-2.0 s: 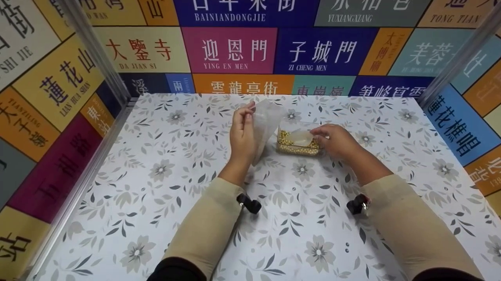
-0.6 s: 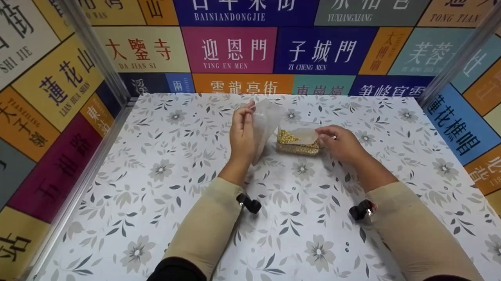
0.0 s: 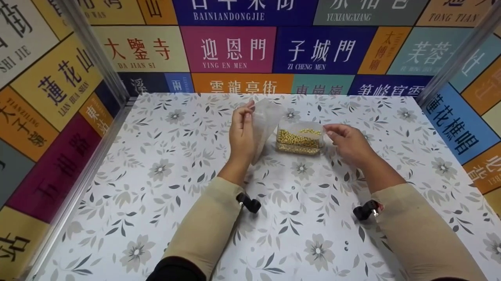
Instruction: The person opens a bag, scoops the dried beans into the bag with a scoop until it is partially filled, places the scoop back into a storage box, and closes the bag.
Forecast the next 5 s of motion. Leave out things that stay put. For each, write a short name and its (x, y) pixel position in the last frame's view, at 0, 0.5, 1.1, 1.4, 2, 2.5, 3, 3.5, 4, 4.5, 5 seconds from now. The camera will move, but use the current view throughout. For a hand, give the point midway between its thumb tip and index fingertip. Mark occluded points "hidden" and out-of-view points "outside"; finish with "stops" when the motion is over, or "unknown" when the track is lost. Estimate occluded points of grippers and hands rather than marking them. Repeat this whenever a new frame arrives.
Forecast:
translucent plastic scoop: (307, 130) (308, 119) (303, 99) (294, 98) (293, 97) (310, 99) (314, 120) (313, 129) (309, 134) (307, 136) (298, 137)
right hand: (330, 126) (332, 113) (327, 94) (319, 89) (318, 86) (334, 91) (338, 112) (334, 120) (327, 123) (323, 126) (315, 132)

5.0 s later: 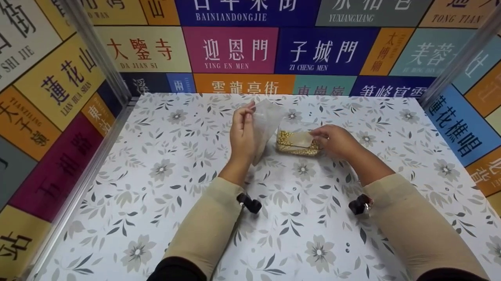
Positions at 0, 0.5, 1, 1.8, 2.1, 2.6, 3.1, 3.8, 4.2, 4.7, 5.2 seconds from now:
translucent plastic scoop: (300, 138) (301, 137) (306, 134) (309, 121) (308, 107) (296, 99) (289, 100) (309, 99) (310, 113) (304, 125) (303, 131)
right hand: (317, 133) (319, 131) (327, 128) (333, 116) (334, 102) (320, 88) (314, 87) (334, 94) (334, 109) (329, 121) (329, 126)

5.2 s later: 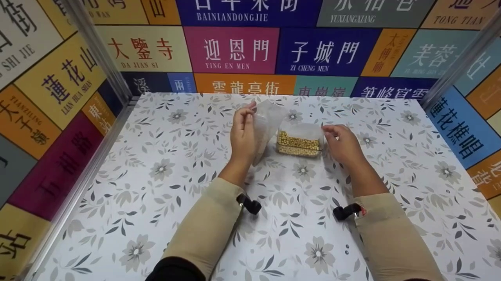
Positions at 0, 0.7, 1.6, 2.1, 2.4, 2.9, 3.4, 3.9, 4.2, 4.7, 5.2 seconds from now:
translucent plastic scoop: (304, 132) (303, 138) (296, 140) (300, 134) (301, 132) (303, 127) (312, 105) (298, 98) (289, 100) (298, 98) (313, 110)
right hand: (329, 127) (325, 130) (315, 133) (322, 130) (324, 127) (327, 123) (339, 102) (323, 88) (314, 88) (323, 86) (336, 100)

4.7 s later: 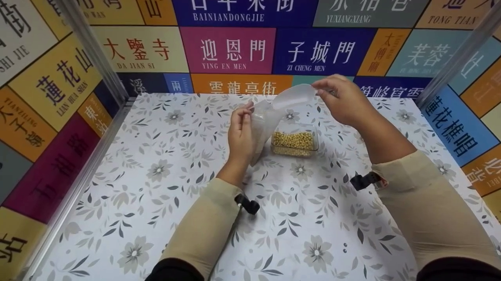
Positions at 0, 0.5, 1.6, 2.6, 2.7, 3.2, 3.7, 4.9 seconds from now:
translucent plastic scoop: (295, 98) (310, 109) (296, 137) (294, 139) (295, 138) (301, 132) (304, 122) (290, 102)
right hand: (320, 86) (333, 100) (314, 128) (314, 131) (315, 131) (323, 127) (327, 116) (316, 89)

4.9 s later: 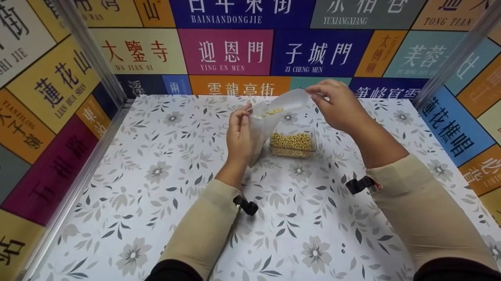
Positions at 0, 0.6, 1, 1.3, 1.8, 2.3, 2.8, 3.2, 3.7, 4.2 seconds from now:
translucent plastic scoop: (288, 103) (295, 101) (309, 106) (308, 118) (302, 130) (299, 132) (291, 141) (291, 141) (297, 134) (297, 128)
right hand: (313, 90) (320, 91) (333, 98) (330, 110) (322, 121) (318, 123) (308, 134) (309, 133) (318, 129) (322, 122)

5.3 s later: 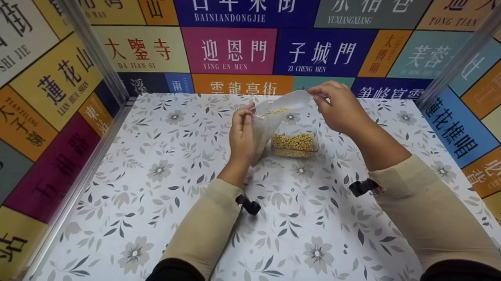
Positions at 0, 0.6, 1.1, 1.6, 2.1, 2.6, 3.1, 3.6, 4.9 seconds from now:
translucent plastic bag: (264, 130) (264, 129) (264, 129) (264, 128) (264, 128) (264, 129) (259, 131) (246, 138) (243, 141)
translucent plastic scoop: (290, 103) (302, 101) (306, 113) (297, 131) (292, 141) (292, 142) (294, 146) stops
left hand: (255, 112) (256, 112) (255, 112) (255, 112) (255, 112) (255, 112) (250, 114) (239, 120) (233, 114)
right hand: (315, 91) (326, 93) (330, 106) (320, 125) (313, 134) (315, 126) (287, 118) (263, 117) (256, 119)

